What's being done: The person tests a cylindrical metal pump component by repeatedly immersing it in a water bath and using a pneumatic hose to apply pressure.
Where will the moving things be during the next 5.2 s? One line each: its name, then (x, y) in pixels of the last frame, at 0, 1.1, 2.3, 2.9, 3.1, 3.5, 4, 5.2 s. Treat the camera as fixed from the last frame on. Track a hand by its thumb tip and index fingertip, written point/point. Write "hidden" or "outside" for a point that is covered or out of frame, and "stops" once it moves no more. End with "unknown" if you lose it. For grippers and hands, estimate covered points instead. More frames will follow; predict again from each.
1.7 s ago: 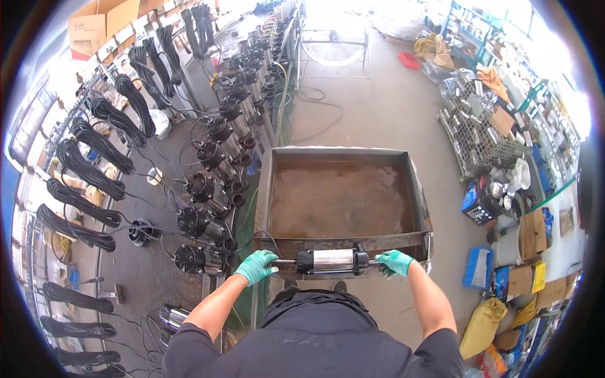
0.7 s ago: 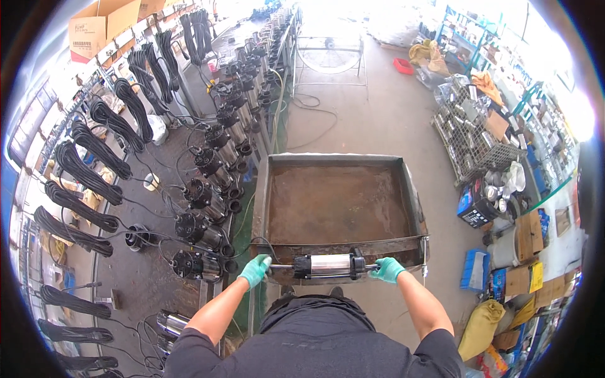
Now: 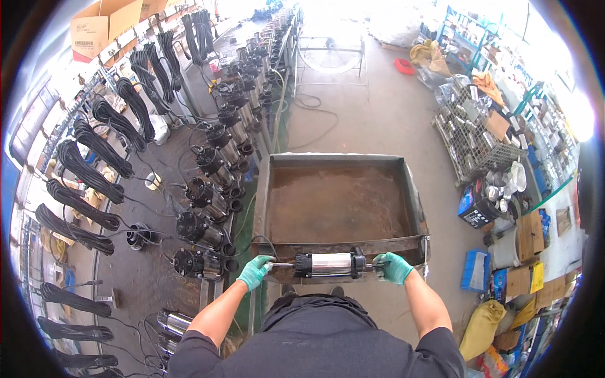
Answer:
steel and black cylindrical pump: (330, 264) (333, 265) (333, 265) (362, 260) (375, 258) (369, 259) stops
metal air adapter tube: (375, 266) (380, 263) (406, 262) hidden hidden hidden hidden hidden
metal socket wrench: (281, 265) (272, 254) (267, 255) hidden hidden hidden hidden hidden
left hand: (273, 263)/(272, 257) (257, 241)/(262, 249) (282, 268)/(275, 265) (314, 260)/(310, 255) (338, 263)/(340, 255) (338, 267)/(339, 252) (330, 270)/(331, 252) (300, 274)/(287, 267)
right hand: (380, 259)/(376, 260) (379, 260)/(378, 268) (418, 258)/(417, 263) (424, 253)/(420, 255) (420, 258)/(424, 255) (394, 258)/(396, 255) (392, 259)/(392, 256) (390, 252)/(390, 246)

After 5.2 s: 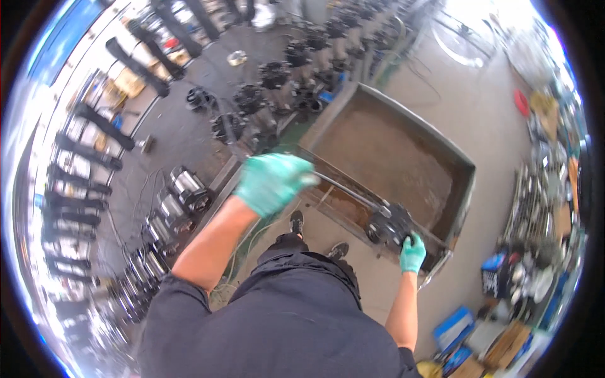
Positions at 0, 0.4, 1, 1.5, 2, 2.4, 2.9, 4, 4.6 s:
steel and black cylindrical pump: (389, 225) (392, 222) (210, 179) (206, 166) stops
steel and black cylindrical pump: (232, 132) (232, 132) (232, 132) (235, 135) (238, 138) (281, 177) (351, 207) (351, 203) (350, 196)
left hand: (315, 182)/(307, 169) (319, 178)/(300, 166) (145, 135)/(139, 143) (179, 150)/(176, 149) (233, 117)/(241, 122) (232, 133)/(244, 153) (317, 174)/(319, 183) (328, 189)/(330, 186) (428, 252)/(435, 247)
right hand: (409, 238)/(413, 231) (412, 241)/(412, 231) (261, 185)/(258, 182) (218, 165)/(225, 166) (307, 191)/(305, 194) (324, 200)/(328, 190) (379, 217)/(387, 212) (425, 267)/(431, 270) (422, 268)/(422, 270)

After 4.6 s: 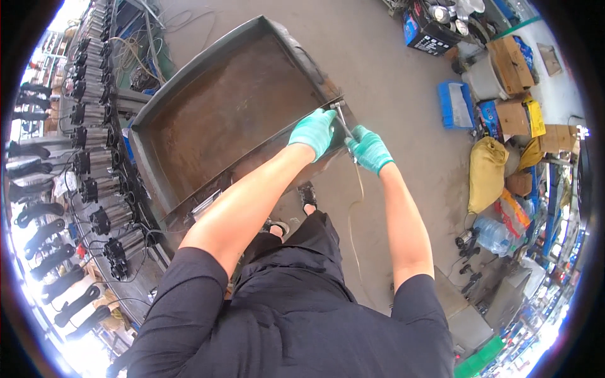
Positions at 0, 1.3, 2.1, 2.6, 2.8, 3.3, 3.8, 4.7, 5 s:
steel and black cylindrical pump: (207, 202) (207, 202) (207, 202) (207, 202) (207, 202) (207, 202) (207, 202) (231, 197) (230, 196)
metal air adapter tube: hidden hidden (330, 160) (278, 186) (257, 206) (248, 222) (256, 200) (267, 182) (268, 179)
left hand: (331, 126)/(333, 113) (332, 128)/(334, 120) (312, 142)/(316, 137) (256, 187)/(253, 177) (230, 209)/(232, 197) (223, 229)/(222, 213) (217, 231)/(211, 200) (210, 220)/(198, 221) (210, 220)/(198, 222)
right hand: (349, 139)/(354, 138) (364, 156)/(365, 159) (342, 171)/(333, 166) (295, 198)/(293, 181) (286, 213)/(277, 196) (273, 231)/(269, 200) (277, 203)/(276, 196) (274, 176)/(274, 174) (270, 163)/(279, 166)

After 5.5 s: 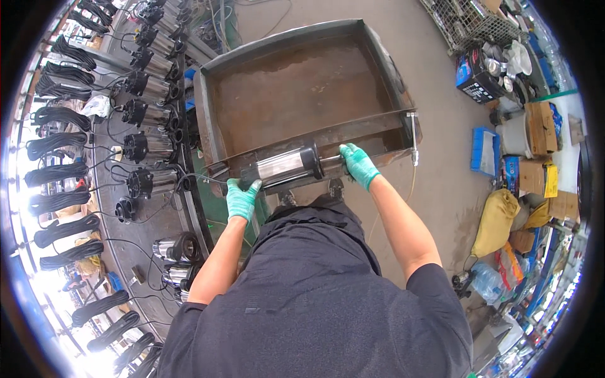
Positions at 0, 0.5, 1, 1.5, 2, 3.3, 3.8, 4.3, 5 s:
right hand: (341, 143)/(338, 156) (335, 140)/(339, 161) (340, 142)/(343, 143) (337, 145)/(345, 163) (345, 151)/(338, 151) (343, 156)/(342, 149) (341, 164)/(342, 145) (328, 156)/(345, 164) (405, 131)/(422, 134)

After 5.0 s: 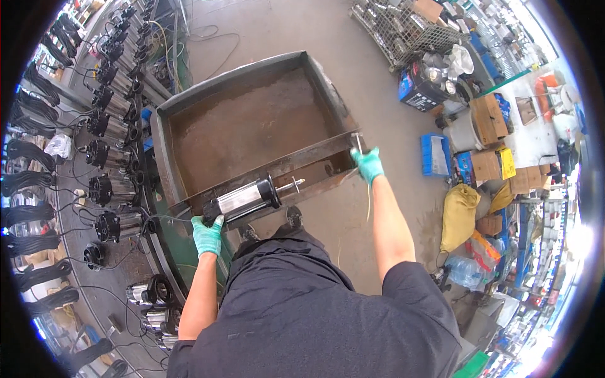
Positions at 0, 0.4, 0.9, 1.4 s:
metal air chuck with hose: (359, 147) (347, 178) (320, 199) (321, 201)
right hand: (353, 150)/(369, 150) (325, 148)/(328, 150) (308, 172)/(305, 174) (307, 171)/(306, 175)

